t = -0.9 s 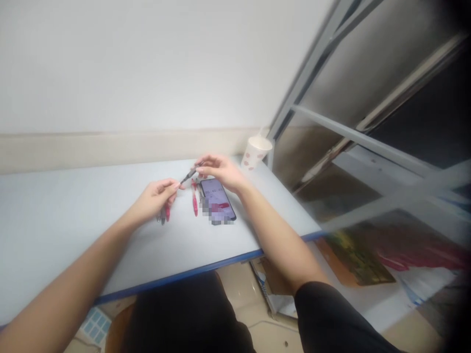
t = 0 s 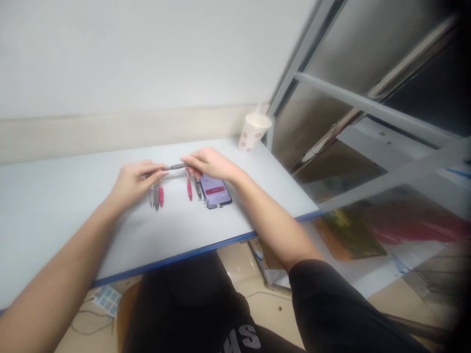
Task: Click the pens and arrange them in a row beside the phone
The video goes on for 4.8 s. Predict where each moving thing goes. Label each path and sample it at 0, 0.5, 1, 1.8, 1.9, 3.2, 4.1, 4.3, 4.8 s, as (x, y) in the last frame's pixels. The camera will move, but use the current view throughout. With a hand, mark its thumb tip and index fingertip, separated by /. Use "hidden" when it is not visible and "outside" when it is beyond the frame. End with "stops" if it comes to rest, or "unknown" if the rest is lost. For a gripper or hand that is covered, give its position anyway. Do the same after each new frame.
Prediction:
black click pen: (166, 169) (168, 171) (169, 174) (161, 171) (168, 179) (183, 177) (187, 168) stops
red click pen: (161, 193) (161, 193) (161, 193) (161, 193) (161, 193) (161, 193) (162, 183) (162, 181) (158, 160)
left hand: (167, 172)/(169, 171) (169, 173)/(171, 175) (166, 178)/(169, 181) (158, 168)/(163, 170) (164, 174)/(172, 177) (160, 169)/(162, 161) (168, 182)/(161, 185) (166, 181)/(161, 186) (165, 165)/(156, 162)
right hand: (177, 163)/(192, 174) (178, 172)/(183, 173) (175, 173)/(191, 188) (180, 159)/(183, 165) (184, 147)/(184, 154) (178, 155)/(183, 149) (183, 147)/(189, 143) stops

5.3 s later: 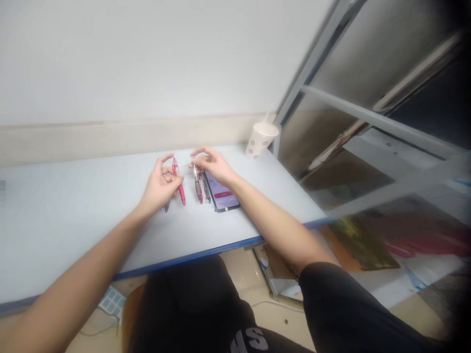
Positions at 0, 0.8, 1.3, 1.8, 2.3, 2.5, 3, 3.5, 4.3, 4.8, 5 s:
black click pen: (196, 176) (205, 170) (196, 173) (192, 177) (195, 190) stops
red click pen: (179, 182) (180, 185) (180, 184) (180, 186) (177, 183) (176, 183) (174, 170) (184, 176) (183, 172) stops
left hand: (185, 177)/(174, 157) (183, 170)/(174, 161) (184, 172)/(175, 160) (184, 173)/(177, 160) (180, 170)/(171, 157) (177, 168)/(170, 158) (172, 159)/(155, 157) (179, 172)/(182, 180) (174, 166)/(161, 188) (174, 165)/(164, 187) (174, 165)/(165, 187)
right hand: (190, 161)/(193, 156) (202, 147)/(206, 144) (193, 156)/(197, 151) (187, 165)/(189, 158) (187, 175)/(186, 173) (189, 174)/(189, 174) (179, 170)/(187, 182) (188, 178)/(199, 187) (188, 173)/(193, 171) (190, 176)/(197, 170) (191, 172)/(199, 170)

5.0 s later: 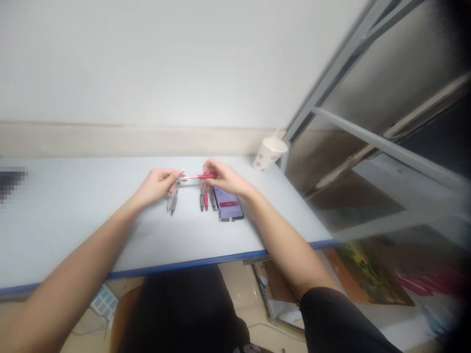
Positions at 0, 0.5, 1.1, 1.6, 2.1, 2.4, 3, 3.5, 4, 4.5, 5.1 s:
red click pen: (194, 177) (197, 177) (203, 169) (203, 168) (204, 168) (204, 167) (204, 168) (203, 169) (197, 173) (194, 174) (191, 169)
left hand: (185, 170)/(174, 191) (193, 184)/(189, 193) (194, 188)/(190, 191) (192, 185)/(190, 188) (191, 184)/(190, 188) (190, 184)/(190, 188) (191, 184)/(190, 190) (192, 185)/(190, 189) (190, 175)/(193, 185) (188, 171)/(184, 188) (183, 165)/(181, 171)
right hand: (200, 179)/(207, 177) (207, 170)/(211, 166) (216, 152)/(219, 150) (219, 150)/(221, 149) (220, 149)/(223, 147) (222, 148)/(224, 146) (222, 149)/(224, 147) (217, 151)/(220, 150) (212, 165)/(212, 162) (207, 164)/(217, 180) (200, 170)/(204, 173)

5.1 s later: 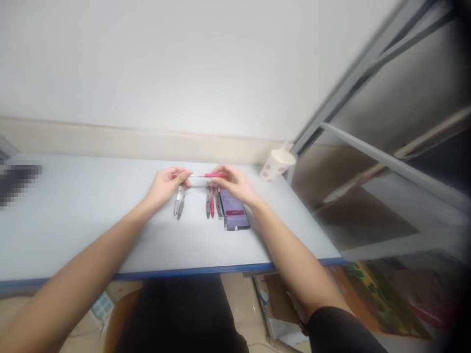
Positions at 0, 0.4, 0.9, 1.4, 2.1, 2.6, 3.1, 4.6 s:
red click pen: (200, 176) (199, 178) (195, 178) (196, 178) (200, 193) (226, 175) (221, 174) (212, 188)
left hand: (193, 172)/(190, 177) (191, 169)/(189, 175) (189, 168)/(189, 172) (190, 166)/(188, 176) (201, 176)/(195, 184) (198, 190)/(191, 195) (195, 191)/(188, 197) (190, 198)/(180, 202)
right hand: (210, 178)/(212, 180) (208, 175)/(213, 186) (203, 173)/(210, 194) (203, 182)/(205, 189) (196, 196)/(204, 199) (221, 175)/(224, 154) (218, 171)/(230, 149) (208, 181)/(209, 163)

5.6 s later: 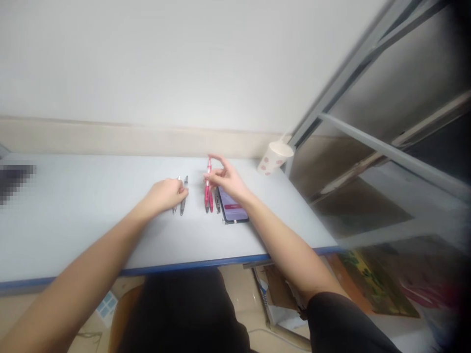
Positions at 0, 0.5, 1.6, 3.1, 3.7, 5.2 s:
red click pen: (208, 181) (209, 182) (203, 186) (199, 191) (203, 197) (207, 198)
black click pen: (184, 195) (185, 197) (186, 196) (184, 197) (186, 184) (199, 178)
left hand: (185, 190)/(179, 199) (185, 191)/(179, 199) (186, 191)/(180, 198) (186, 192)/(180, 200) (185, 181)/(180, 189) (189, 177)/(179, 189)
right hand: (203, 175)/(205, 160) (204, 172)/(210, 160) (199, 175)/(204, 163) (193, 182)/(193, 169) (199, 180)/(200, 181) (205, 181)/(206, 180)

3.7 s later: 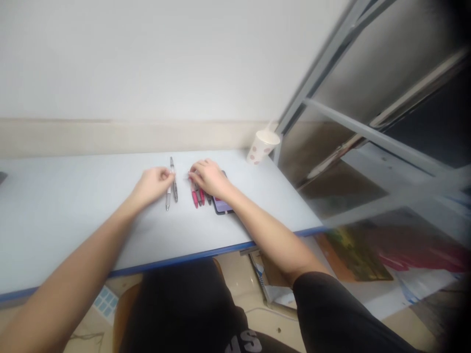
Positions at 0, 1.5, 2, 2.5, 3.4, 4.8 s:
black click pen: (174, 179) (184, 173) (184, 174) (190, 165) (190, 170) (190, 178)
left hand: (174, 176)/(170, 185) (176, 172)/(168, 185) (178, 173)/(168, 186) (178, 172)/(176, 181) (183, 172)/(183, 180) (188, 181)/(185, 181)
right hand: (188, 174)/(189, 175) (193, 175)/(195, 174) (193, 176)/(194, 173) (201, 160)/(205, 153) (201, 163)/(203, 158) (195, 171)/(203, 177)

